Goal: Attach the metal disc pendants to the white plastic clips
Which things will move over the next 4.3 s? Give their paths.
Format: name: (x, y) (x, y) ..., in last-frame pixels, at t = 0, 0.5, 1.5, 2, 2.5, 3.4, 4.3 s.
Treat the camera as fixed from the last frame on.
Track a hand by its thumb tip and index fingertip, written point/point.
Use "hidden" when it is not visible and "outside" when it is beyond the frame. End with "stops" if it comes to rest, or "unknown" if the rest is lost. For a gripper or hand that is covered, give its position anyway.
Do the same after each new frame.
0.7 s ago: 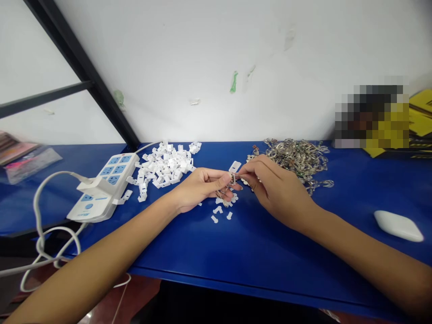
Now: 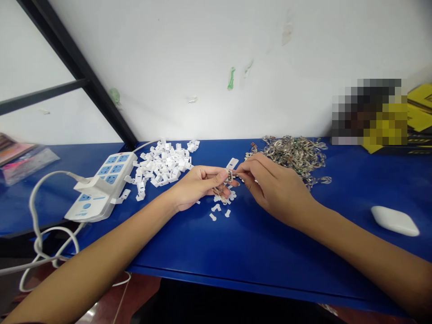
white plastic clip: (232, 166) (233, 169) (233, 170) (235, 171) (229, 173) (241, 152) (232, 173)
metal disc pendant with clasp: (229, 179) (230, 182) (232, 184) (230, 187) (228, 188) (240, 166) (228, 185)
left hand: (234, 172)/(235, 184) (235, 176)/(235, 188) (236, 178)/(240, 174) (238, 174)/(244, 177) (231, 170)/(244, 180) (246, 145)/(257, 156) (231, 169)/(236, 187)
right hand: (245, 174)/(241, 176) (244, 177)/(239, 179) (241, 181)/(235, 179) (238, 184)/(235, 183) (238, 184)/(239, 185) (265, 157)/(261, 161) (237, 184)/(242, 194)

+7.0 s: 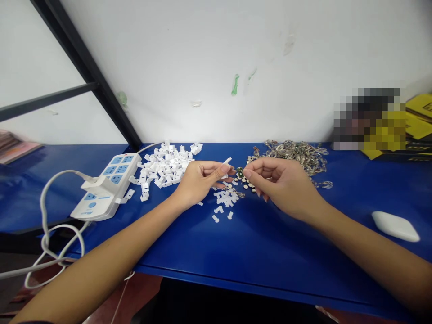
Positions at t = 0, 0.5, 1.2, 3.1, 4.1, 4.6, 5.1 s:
metal disc pendant with clasp: (239, 175) (291, 141) hidden hidden hidden hidden hidden
left hand: (232, 167)/(235, 170) (200, 156)/(194, 154) (228, 183)/(234, 176) (230, 183)/(227, 188) (228, 182)/(227, 186) stops
right hand: (243, 174)/(245, 178) (295, 138)/(298, 144) (233, 187)/(237, 189) (420, 84)/(415, 79) (387, 99)/(387, 91) (389, 102)/(388, 91) (358, 132)/(377, 120)

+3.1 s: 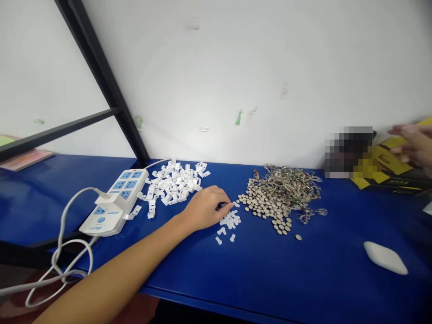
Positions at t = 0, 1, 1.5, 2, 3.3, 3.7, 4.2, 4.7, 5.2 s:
white plastic clip: hidden hidden hidden hidden hidden hidden hidden (195, 198) (219, 195)
left hand: (234, 205)/(232, 210) (233, 204)/(231, 208) (231, 203)/(231, 206) (231, 203)/(231, 206) (193, 172)/(189, 174) (203, 190)/(201, 189) (199, 189)/(201, 186) (199, 192)/(195, 188) (220, 192)/(216, 194)
right hand: (395, 129)/(391, 124) (370, 138)/(370, 131) (373, 140)/(371, 131) (349, 162)/(365, 153) unknown

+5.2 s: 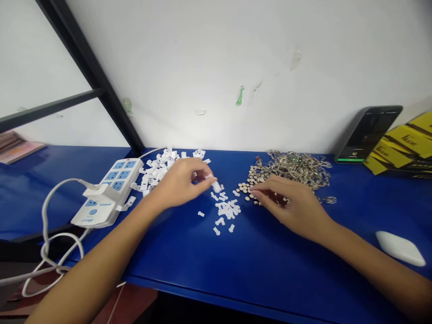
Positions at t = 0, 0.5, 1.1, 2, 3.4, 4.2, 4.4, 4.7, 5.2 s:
white plastic clip: (215, 184) (235, 189) (237, 180) (229, 176) (232, 178) (247, 184) (242, 183) stops
left hand: (216, 181)/(213, 183) (244, 193)/(233, 195) (242, 185)/(242, 185) (228, 177)/(233, 178) (232, 180)/(237, 181) (249, 195)/(247, 189) (245, 193)/(243, 186) (247, 195)/(241, 187) (246, 194)/(240, 183)
right hand: (255, 196)/(250, 194) (236, 204)/(236, 210) (247, 194)/(246, 200) (262, 174)/(260, 176) (255, 192)/(249, 190) (250, 191)/(249, 190) (252, 196)/(242, 188) (252, 194)/(245, 191) (249, 191)/(247, 193)

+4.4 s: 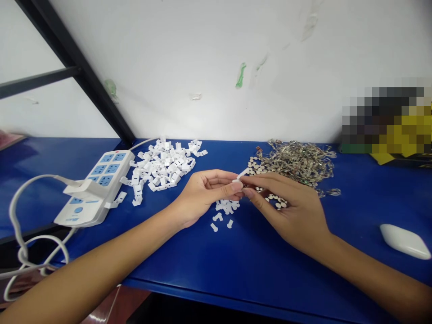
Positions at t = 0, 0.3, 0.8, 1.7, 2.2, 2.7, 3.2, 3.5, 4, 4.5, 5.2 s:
white plastic clip: (241, 176) (240, 176) (242, 175) (242, 162) (229, 159) (225, 171) (229, 178) (232, 179) (235, 179) stops
metal disc pendant with clasp: (241, 187) (242, 185) (245, 185) (243, 178) (224, 175) (222, 182) (229, 187) (234, 192) stops
left hand: (244, 188)/(242, 179) (246, 190)/(240, 180) (245, 188)/(239, 176) (247, 175)/(240, 164) (229, 165)/(232, 157) (222, 178)/(228, 172) (228, 185)/(234, 178) (232, 188)/(236, 182) stops
right hand: (252, 190)/(242, 182) (252, 188)/(244, 185) (248, 185)/(247, 187) (254, 178)/(242, 174) (246, 177)/(240, 178) (245, 189)/(244, 190) (247, 195)/(251, 197) (243, 184)/(244, 185) (247, 188)/(241, 191) (244, 185)/(239, 184) (244, 181)/(243, 185)

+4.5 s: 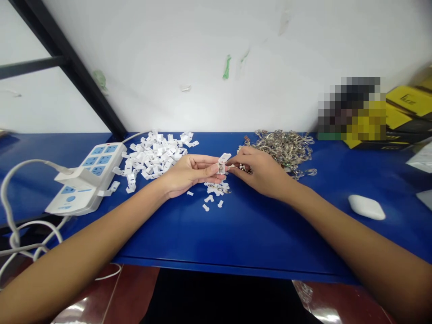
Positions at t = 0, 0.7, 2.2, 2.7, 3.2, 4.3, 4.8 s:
small metal disc: hidden hidden hidden hidden (230, 168) (221, 170) (216, 168)
right hand: (231, 168)/(228, 169) (232, 166)/(232, 171) (237, 171)/(241, 172) (238, 169)/(239, 172) (233, 171)/(236, 172) (230, 169)/(226, 175) (228, 176)/(216, 168)

